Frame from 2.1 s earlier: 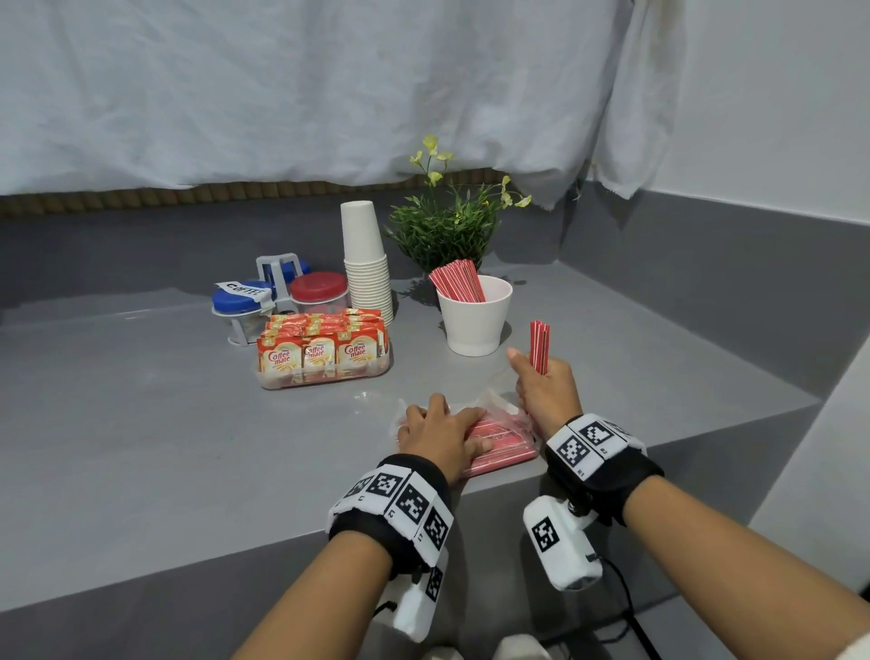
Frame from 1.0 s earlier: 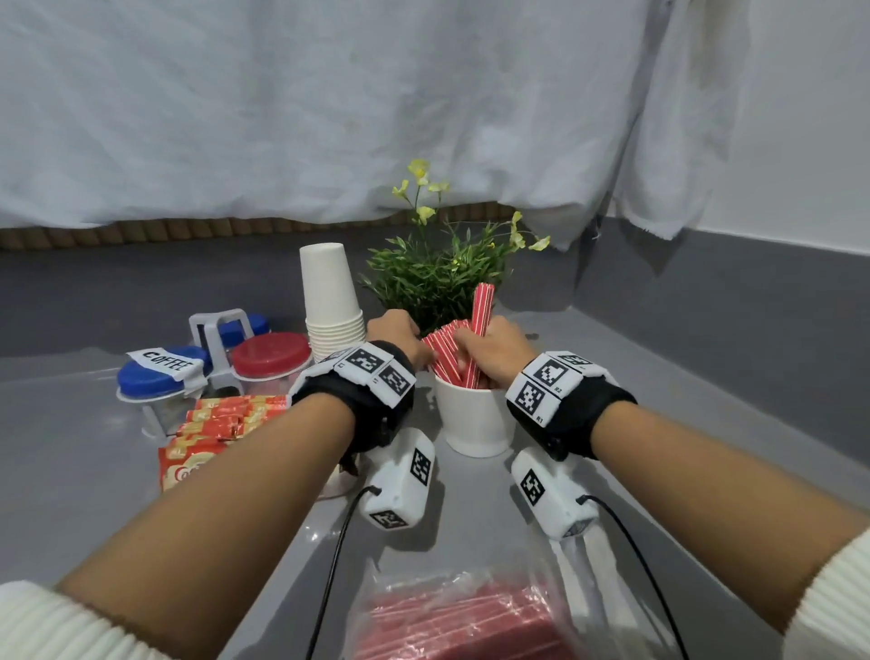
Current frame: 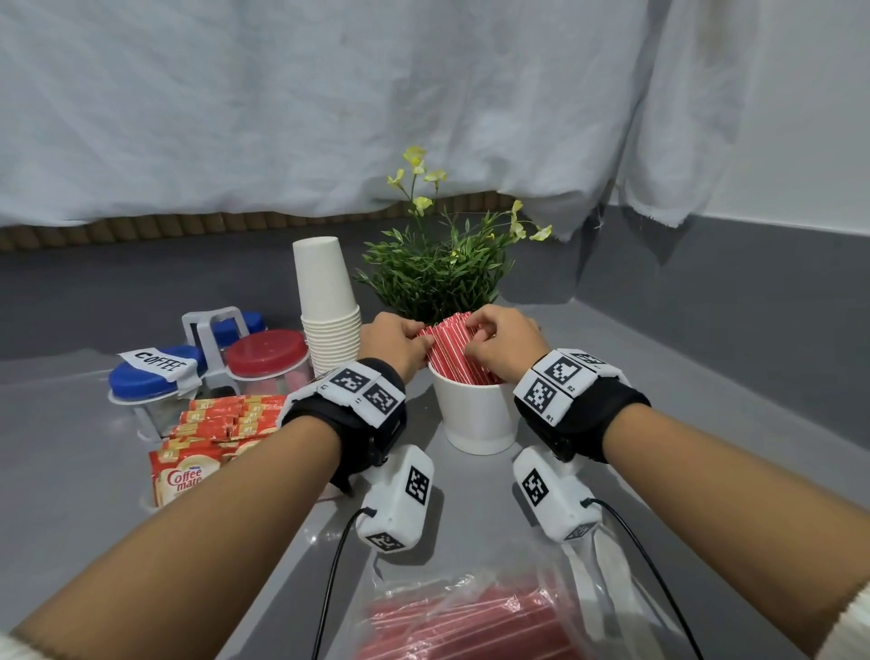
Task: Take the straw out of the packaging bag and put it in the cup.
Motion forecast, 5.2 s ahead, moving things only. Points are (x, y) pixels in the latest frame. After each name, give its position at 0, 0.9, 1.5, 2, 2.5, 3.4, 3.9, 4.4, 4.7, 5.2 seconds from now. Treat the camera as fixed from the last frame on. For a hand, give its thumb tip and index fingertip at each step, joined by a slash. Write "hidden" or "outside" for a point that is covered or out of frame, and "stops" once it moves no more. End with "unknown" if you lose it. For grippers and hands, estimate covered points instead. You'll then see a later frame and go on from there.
clear plastic bag of red straws: (465, 621) (465, 621) (506, 587) (505, 591) (513, 593) (515, 586) (513, 588) (510, 586) (508, 584) (502, 591)
bunch of red striped straws: hidden hidden hidden hidden hidden (563, 629) (584, 606) (586, 575) (612, 524) (593, 520)
left hand: (431, 331)/(426, 328) (444, 339)/(418, 316) (521, 651)/(467, 551) outside/(457, 619) outside/(446, 641) (489, 649)/(443, 636) (479, 647)/(442, 638) (476, 637)/(445, 626) (471, 638)/(459, 562) (500, 642)/(490, 577)
right hand: (468, 345)/(461, 326) (549, 355)/(540, 357) (604, 601)/(599, 637) outside/(534, 629) (564, 651)/(539, 640) (587, 627)/(587, 627) (576, 578)/(570, 581) (529, 560)/(569, 593) (576, 489)/(603, 522) (540, 466)/(557, 498)

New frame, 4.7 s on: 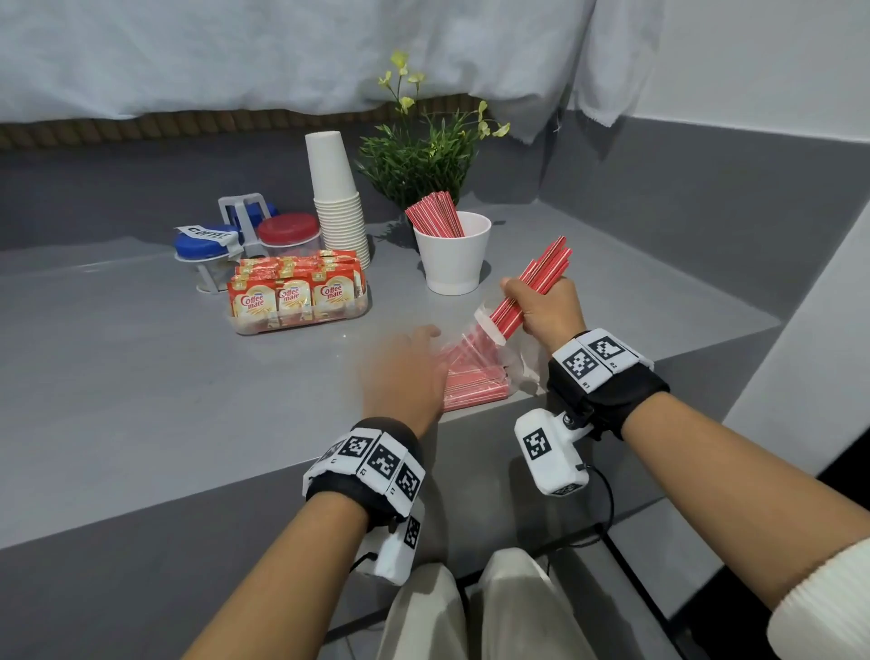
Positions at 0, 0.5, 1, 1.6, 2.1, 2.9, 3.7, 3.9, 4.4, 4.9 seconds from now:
clear plastic bag of red straws: (469, 374) (465, 379) (450, 372) (465, 375) (443, 372) stops
bunch of red striped straws: (521, 295) (509, 290) (505, 300) (512, 263) (483, 158) (437, 203) (429, 220) hidden hidden hidden
left hand: (441, 356)/(435, 327) (457, 358)/(453, 338) (485, 379)/(471, 335) (476, 345)/(465, 319) (427, 197)/(425, 206) (409, 206)/(413, 206) (412, 206)/(408, 193) (418, 211)/(410, 178) (424, 207)/(418, 185) (431, 217)/(427, 188)
right hand: (503, 281)/(514, 291) (481, 265)/(490, 279) (471, 295)/(481, 308) (480, 261)/(486, 277) (451, 152)/(457, 174) (416, 221)/(423, 220) (434, 219)/(438, 215) (441, 207)/(440, 203) (453, 208)/(433, 189) (451, 212)/(439, 186)

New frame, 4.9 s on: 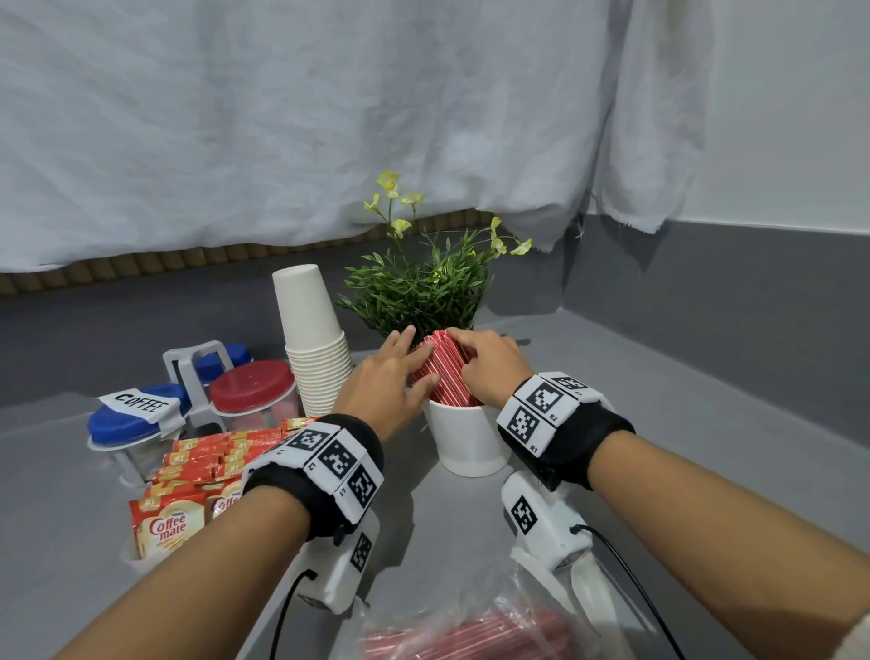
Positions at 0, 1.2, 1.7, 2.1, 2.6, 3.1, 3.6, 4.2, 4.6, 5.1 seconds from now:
clear plastic bag of red straws: (469, 633) (469, 633) (497, 626) (500, 623) (501, 625) (503, 613) (524, 609) (526, 613) (521, 609) (521, 607)
bunch of red striped straws: hidden hidden hidden hidden hidden (558, 623) (559, 592) (574, 553) (612, 515) (602, 536)
left hand: (438, 371)/(431, 328) (477, 501)/(464, 459) outside/(448, 587) outside/(447, 637) outside/(441, 630) (500, 652)/(447, 630) (526, 646)/(492, 586) (530, 637)/(507, 565) outside/(510, 575) outside/(512, 582)
right hand: (466, 359)/(448, 323) (576, 478)/(557, 479) (550, 618)/(536, 653) (546, 624)/(540, 649) (568, 608)/(550, 617) (567, 565)/(586, 587) (563, 547)/(578, 567) (535, 521)/(558, 549) (583, 465)/(578, 507) (546, 517)/(578, 560)

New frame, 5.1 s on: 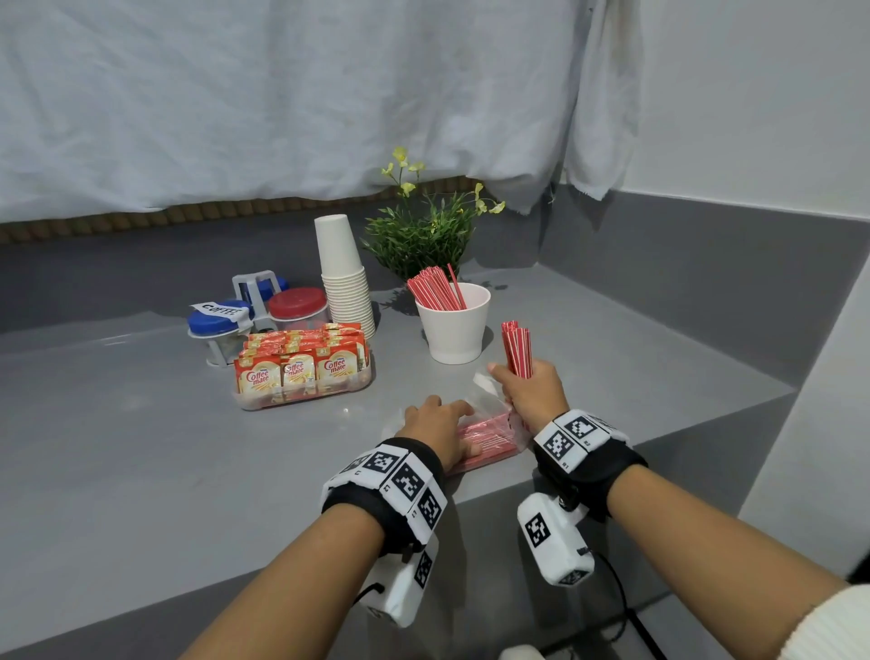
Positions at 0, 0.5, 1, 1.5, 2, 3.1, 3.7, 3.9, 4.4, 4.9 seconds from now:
clear plastic bag of red straws: (478, 435) (479, 438) (476, 440) (450, 439) (450, 439) (450, 439) (450, 439) (450, 439) (450, 439) (465, 426)
bunch of red striped straws: (519, 370) (529, 330) (506, 364) (490, 274) (457, 247) (442, 291) hidden hidden hidden hidden
left hand: (476, 444)/(470, 407) (475, 442)/(468, 421) (476, 445)/(465, 411) (448, 295)/(438, 283) (424, 278)/(409, 270) (424, 287)/(415, 263) (422, 285)/(418, 259) (415, 279)/(405, 245) (439, 337)/(431, 316) (470, 453)/(430, 409)
right hand: (490, 364)/(504, 380) (499, 306)/(515, 327) (474, 360)/(487, 375) (459, 264)/(467, 276) (436, 238)/(444, 255) (460, 273)/(462, 259) (446, 285)/(446, 264) (454, 268)/(452, 251) (500, 308)/(485, 306) (498, 416)/(482, 414)

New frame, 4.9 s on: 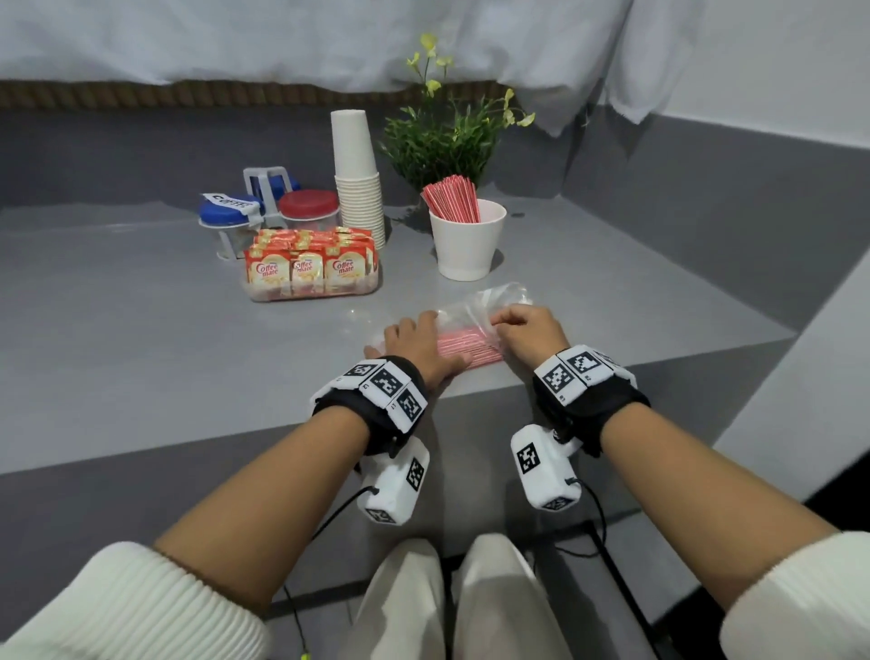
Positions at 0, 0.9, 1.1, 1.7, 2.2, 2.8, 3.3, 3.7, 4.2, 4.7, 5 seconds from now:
bunch of red striped straws: hidden (496, 325) (500, 322) (512, 315) (515, 287) (532, 232) (527, 275) (539, 238) (504, 133) (465, 174) (457, 184)
left hand: (467, 358)/(433, 316) (468, 337)/(439, 340) (465, 336)/(439, 342) (457, 329)/(442, 336) (458, 337)/(456, 313) (453, 338)/(447, 311) (463, 343)/(458, 322) (468, 334)/(455, 314) (439, 165)/(433, 179) (438, 200)/(424, 199) (419, 184)/(424, 187)
right hand: (498, 328)/(483, 325) (515, 313)/(515, 315) (508, 307)/(513, 308) (499, 305)/(508, 309) (474, 278)/(489, 289) (508, 208)/(511, 243) (493, 273)/(506, 290) (507, 237)/(515, 259) (475, 124)/(481, 153) (443, 177)/(445, 199) (433, 198)/(451, 209)

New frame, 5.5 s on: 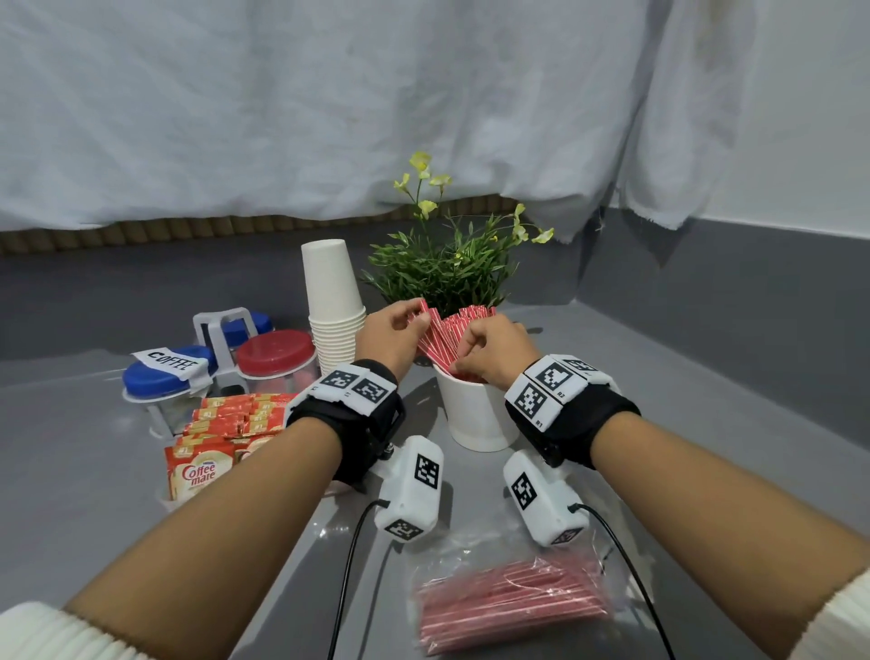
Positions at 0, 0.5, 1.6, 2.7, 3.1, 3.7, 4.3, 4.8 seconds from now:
clear plastic bag of red straws: (510, 593) (510, 593) (510, 593) (510, 593) (510, 593) (578, 574) (564, 621) (550, 653)
left hand: (426, 314)/(425, 301) (417, 304)/(430, 302) (440, 335)/(421, 294) (467, 341)/(433, 288) (480, 361)/(458, 325) (563, 618)/(533, 533) (540, 642)/(514, 571) (495, 633)/(478, 636)
right hand: (451, 365)/(460, 362) (452, 369)/(465, 367) (467, 360)/(477, 310) (514, 332)/(494, 286) (592, 346)/(576, 334) (642, 536)/(617, 552) (619, 588)/(620, 610) (563, 575)/(564, 603)

